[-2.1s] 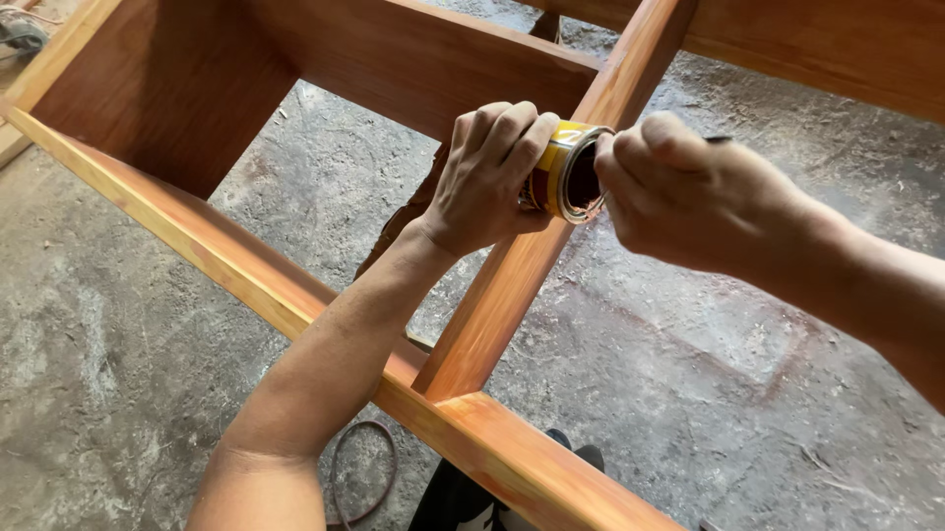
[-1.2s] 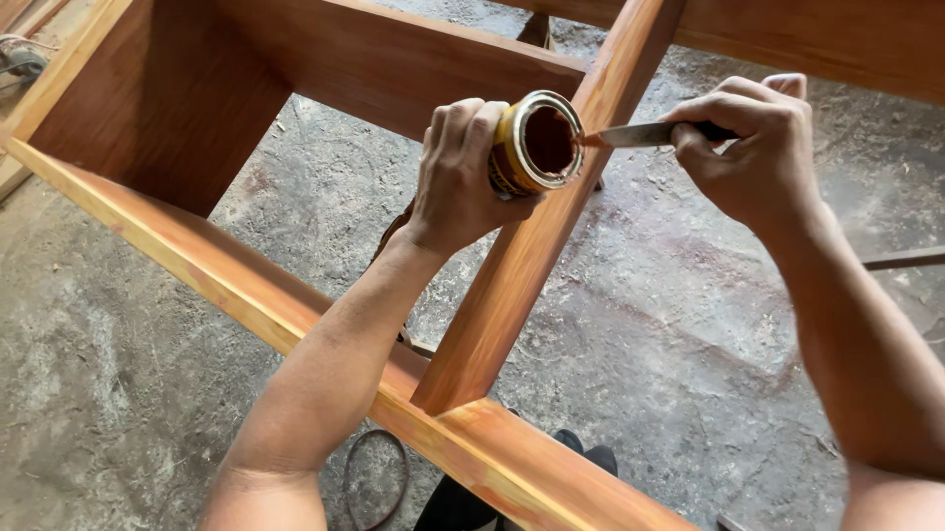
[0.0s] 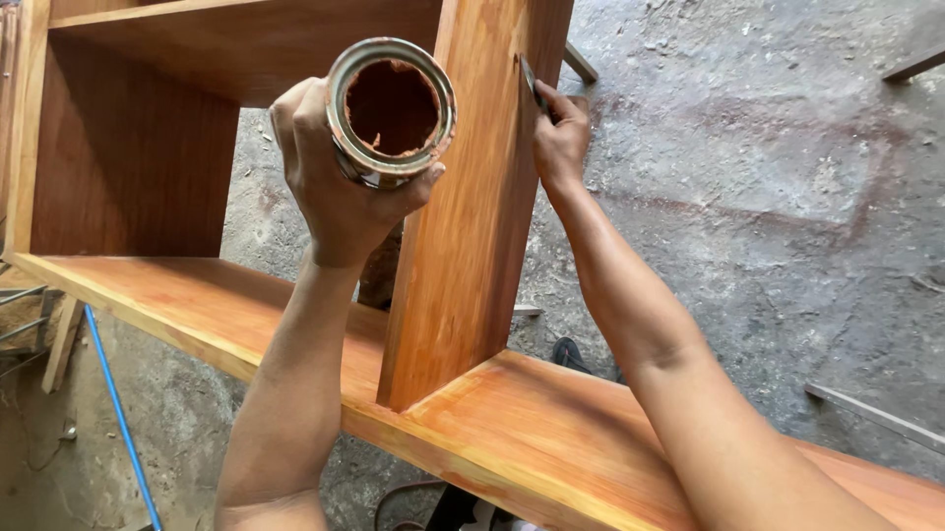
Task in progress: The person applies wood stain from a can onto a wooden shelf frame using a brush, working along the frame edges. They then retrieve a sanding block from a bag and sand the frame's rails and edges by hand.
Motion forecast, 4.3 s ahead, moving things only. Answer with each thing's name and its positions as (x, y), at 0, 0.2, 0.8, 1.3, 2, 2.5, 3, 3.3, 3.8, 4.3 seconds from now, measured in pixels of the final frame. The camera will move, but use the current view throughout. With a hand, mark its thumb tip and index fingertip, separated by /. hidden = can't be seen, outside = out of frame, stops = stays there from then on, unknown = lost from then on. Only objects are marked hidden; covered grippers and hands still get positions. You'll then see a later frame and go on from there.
yellow tin can of wood filler: (388, 117) (366, 125) (370, 125) (371, 129) (364, 123) (375, 124) (332, 86) (298, 117) (287, 111) (224, 118)
small black-handled knife: (536, 91) (524, 96) (501, 87) (505, 90) (510, 95) (541, 127) (501, 118) (461, 110) (320, 80) (556, 4)
left hand: (443, 161)/(340, 88) (436, 174)/(320, 88) (434, 184)/(325, 90) (442, 194)/(334, 92) (434, 191)/(338, 100) (440, 186)/(348, 95) (396, 137)/(260, 50) (384, 154)/(229, 54) (356, 163)/(182, 59) (326, 182)/(161, 91)
right hand: (532, 111)/(528, 81) (532, 109)/(533, 78) (518, 98)/(513, 66) (517, 115)/(510, 86) (519, 108)/(521, 76) (552, 101)/(547, 74) outside (346, 27)/(357, 24) (370, 48)/(364, 33) (579, 9)/(562, 7)

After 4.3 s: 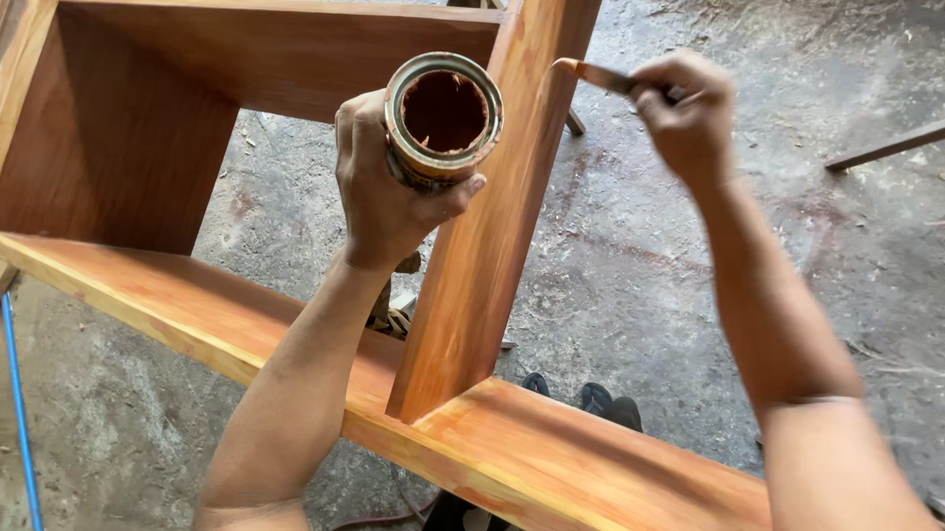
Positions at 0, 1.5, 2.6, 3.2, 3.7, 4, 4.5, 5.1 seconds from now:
yellow tin can of wood filler: (440, 121) (477, 136) stops
small black-handled knife: (623, 84) (542, 146) (550, 135) (556, 146) (546, 157) (546, 144) (544, 122) (563, 184)
left hand: (486, 173)/(412, 99) (518, 189)/(459, 117) (516, 194)/(458, 124) (514, 198)/(454, 124) (516, 196)/(456, 122) stops
right hand: (638, 89)/(627, 87) (553, 163)/(553, 139) (555, 156)/(554, 134) (551, 163)/(550, 138) (551, 172)/(547, 150) (552, 161)/(547, 139) (554, 144)/(549, 120) (563, 191)/(558, 175)

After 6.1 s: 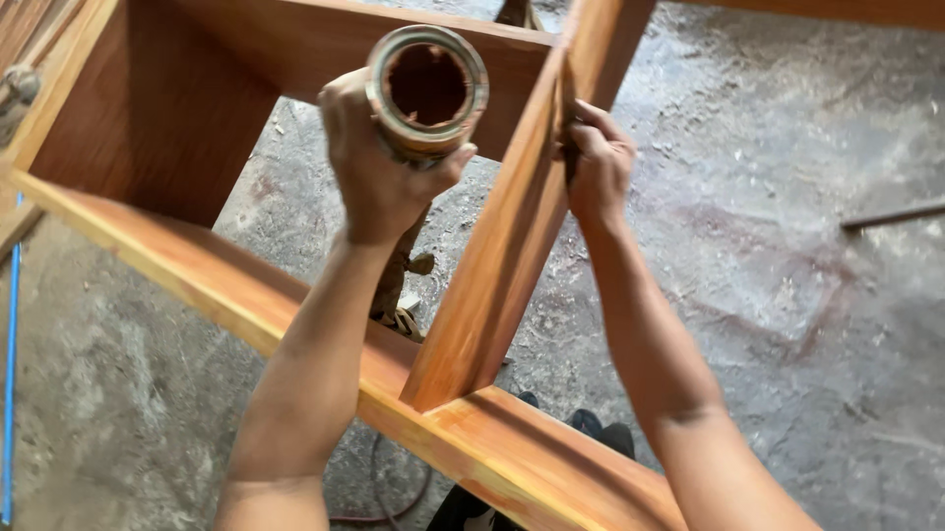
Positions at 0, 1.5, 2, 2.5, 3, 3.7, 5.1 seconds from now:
yellow tin can of wood filler: (425, 94) outside outside outside outside outside outside
small black-handled knife: (569, 111) hidden (186, 177) (52, 155) (148, 60) (159, 88) (101, 47)
left hand: (475, 148)/(396, 85) outside outside outside outside outside outside

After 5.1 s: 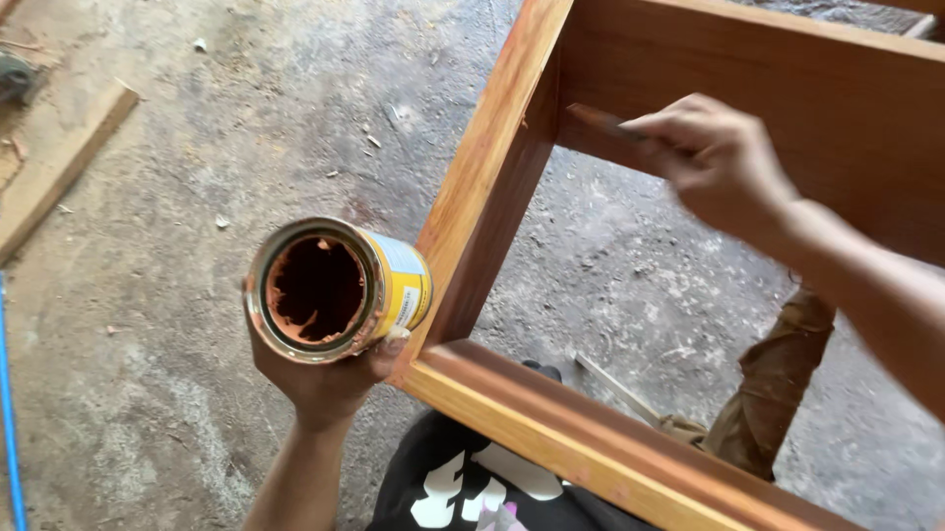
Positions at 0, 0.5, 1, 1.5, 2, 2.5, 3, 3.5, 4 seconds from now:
yellow tin can of wood filler: (338, 291) (239, 269) (202, 271) (203, 319) (205, 323) (206, 323) (208, 322) (222, 327) (218, 325)
small black-handled knife: (628, 130) (866, 430) outside (357, 441) (352, 442) (339, 406) (333, 419) (333, 500) outside
left hand: (396, 339)/(300, 261) (279, 326)/(217, 237) (214, 331)/(201, 248) (214, 371)/(204, 296) (216, 372)/(204, 300) (216, 373)/(207, 299) (222, 371)/(209, 299) (231, 374)/(220, 302) (223, 377)/(220, 301)
right hand: (642, 154)/(624, 143) (834, 439)/(819, 415) outside (359, 472)/(354, 446) (352, 497)/(348, 452) (339, 456)/(335, 420) (329, 463)/(323, 422) (341, 529)/(336, 496) outside

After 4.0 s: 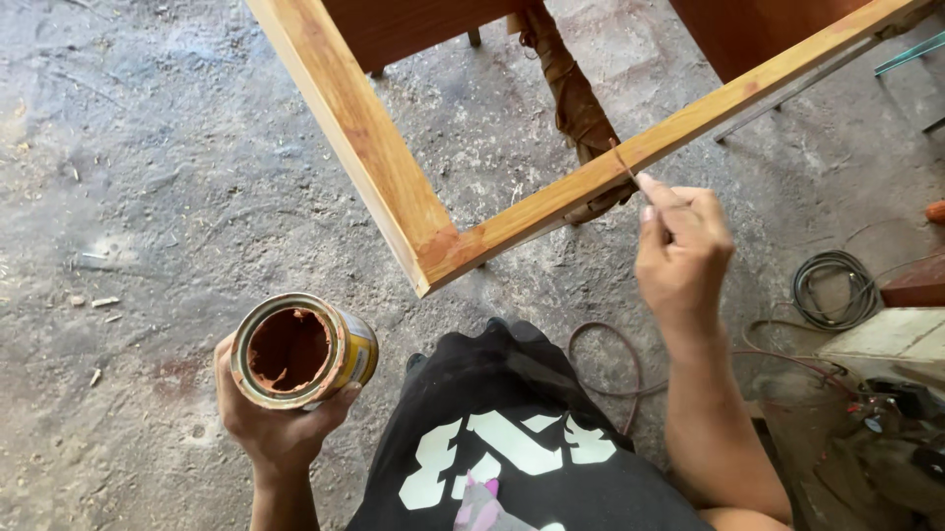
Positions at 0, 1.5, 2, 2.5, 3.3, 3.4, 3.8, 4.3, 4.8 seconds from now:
yellow tin can of wood filler: (304, 351) (837, 242) (908, 185) outside outside outside outside outside outside
small black-handled knife: (638, 180) outside outside outside outside outside outside outside outside
left hand: (357, 382)/(282, 332) (835, 276)/(851, 202) (907, 207)/(930, 154) outside outside outside outside outside outside
right hand: (653, 218)/(647, 185) outside outside outside outside outside outside outside outside

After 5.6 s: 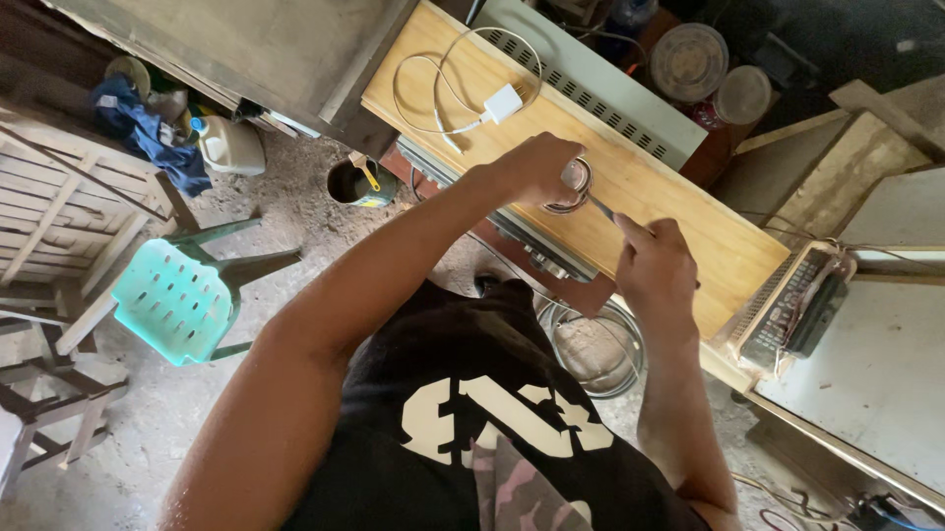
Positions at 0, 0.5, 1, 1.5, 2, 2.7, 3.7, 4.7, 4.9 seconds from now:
small black-handled knife: (623, 223) (657, 235) (558, 169) (548, 179) (548, 179) hidden hidden hidden hidden
left hand: (574, 205)/(580, 156) (566, 199)/(573, 163) outside/(548, 498) outside outside outside outside outside outside
right hand: (626, 241)/(617, 217) (649, 250)/(642, 228) (565, 192)/(566, 167) (488, 202)/(474, 183) (263, 319)/(227, 312) (18, 432)/outside outside outside outside

